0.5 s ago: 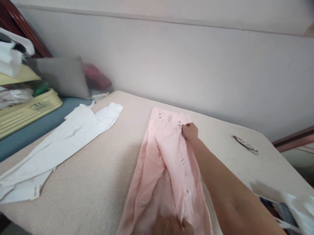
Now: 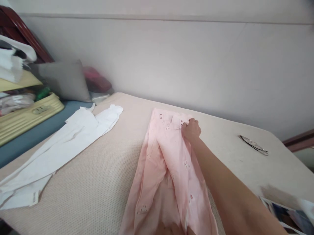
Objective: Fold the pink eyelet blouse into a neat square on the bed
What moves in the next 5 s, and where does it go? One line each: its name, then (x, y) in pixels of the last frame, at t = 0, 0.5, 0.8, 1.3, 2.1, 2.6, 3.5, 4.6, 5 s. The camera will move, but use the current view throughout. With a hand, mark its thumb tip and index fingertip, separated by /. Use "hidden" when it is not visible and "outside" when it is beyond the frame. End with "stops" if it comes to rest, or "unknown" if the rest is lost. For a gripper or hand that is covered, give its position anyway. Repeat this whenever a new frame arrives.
pink eyelet blouse: (168, 173) (166, 163) (170, 160) (173, 159) (169, 156) (170, 165) (170, 169) (169, 170) (170, 168)
right hand: (184, 123)/(187, 121) (171, 131)/(173, 123) (177, 128)/(176, 123) (165, 114)/(172, 112) (170, 123)/(171, 125) (197, 134)/(200, 137) (195, 135)/(197, 135) (197, 135)/(197, 131) (188, 135)/(188, 128)

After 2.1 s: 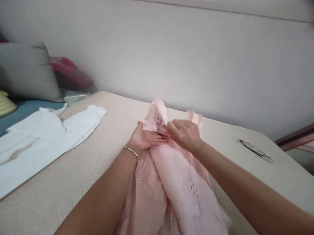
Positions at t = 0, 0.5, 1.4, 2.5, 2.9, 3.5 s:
pink eyelet blouse: (167, 175) (169, 190) (169, 197) stops
left hand: (141, 120)/(163, 130) (154, 135)/(155, 135) (153, 133)/(150, 135) (150, 129)/(145, 128) (165, 136)/(167, 134) (168, 145)/(171, 136)
right hand: (167, 129)/(168, 132) (200, 144)/(204, 147) (197, 144)/(198, 143) (198, 143)/(197, 138) (190, 146)/(189, 135) (172, 157)/(174, 138)

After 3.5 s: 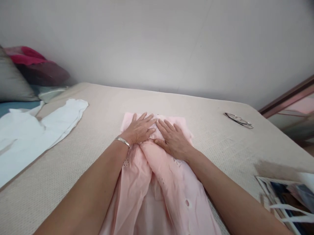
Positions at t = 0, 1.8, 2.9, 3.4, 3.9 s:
pink eyelet blouse: (155, 171) (158, 229) (156, 220) outside outside
left hand: (153, 128)/(157, 119) (119, 234)/(128, 227) outside/(121, 230) outside/(102, 232) outside

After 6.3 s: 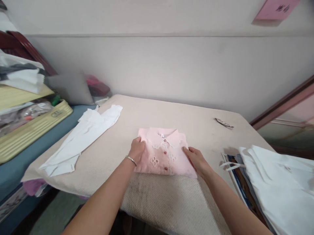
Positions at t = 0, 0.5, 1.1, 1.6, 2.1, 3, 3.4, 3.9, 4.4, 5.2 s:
pink eyelet blouse: (163, 152) (164, 153) (163, 152) (162, 151) (163, 151) (163, 152) (164, 152) (164, 153) (165, 152) (161, 162)
left hand: (145, 143)/(143, 144) (144, 143)/(143, 141) (142, 144)/(142, 147) (141, 141)/(137, 142) (167, 155)/(165, 145) (166, 158)/(164, 145) (160, 149)/(158, 143) (144, 154)/(136, 158) (147, 150)/(140, 155) (138, 162)/(134, 162)
right hand: (183, 148)/(185, 153) (164, 130)/(164, 129) (164, 130)/(166, 127) (183, 143)/(184, 139) (190, 168)/(191, 159) (191, 171)/(194, 170) (185, 166)/(190, 170) (185, 169)/(190, 176) (189, 171)/(195, 176) (194, 198)/(195, 192)

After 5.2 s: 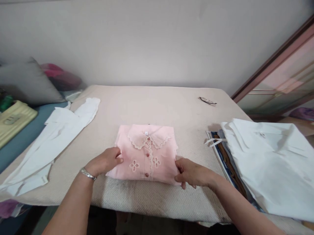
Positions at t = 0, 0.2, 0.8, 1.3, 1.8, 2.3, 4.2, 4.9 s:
pink eyelet blouse: (146, 153) (146, 154) (146, 153) (146, 154) (147, 153) (147, 154) (146, 154) outside
left hand: (122, 158)/(117, 159) (119, 150)/(113, 155) (119, 131)/(120, 132) (121, 130)/(123, 127) (128, 131)/(127, 133) (131, 132)/(129, 131) (127, 141)/(125, 142) (290, 144)/(262, 136)
right hand: (180, 182)/(180, 176) (176, 157)/(182, 160) (177, 132)/(177, 136) (175, 127)/(173, 129) (165, 131)/(168, 132) (164, 130)/(166, 130) (169, 145)/(170, 146) outside

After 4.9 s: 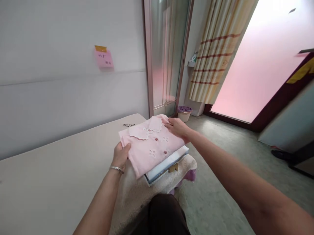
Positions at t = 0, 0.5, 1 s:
pink eyelet blouse: (152, 144) (157, 147) (157, 150)
left hand: (132, 144)/(130, 144) (141, 152)/(138, 151) (150, 143)/(142, 137)
right hand: (166, 126)/(167, 128) (168, 131)/(170, 132) (153, 134)/(157, 128)

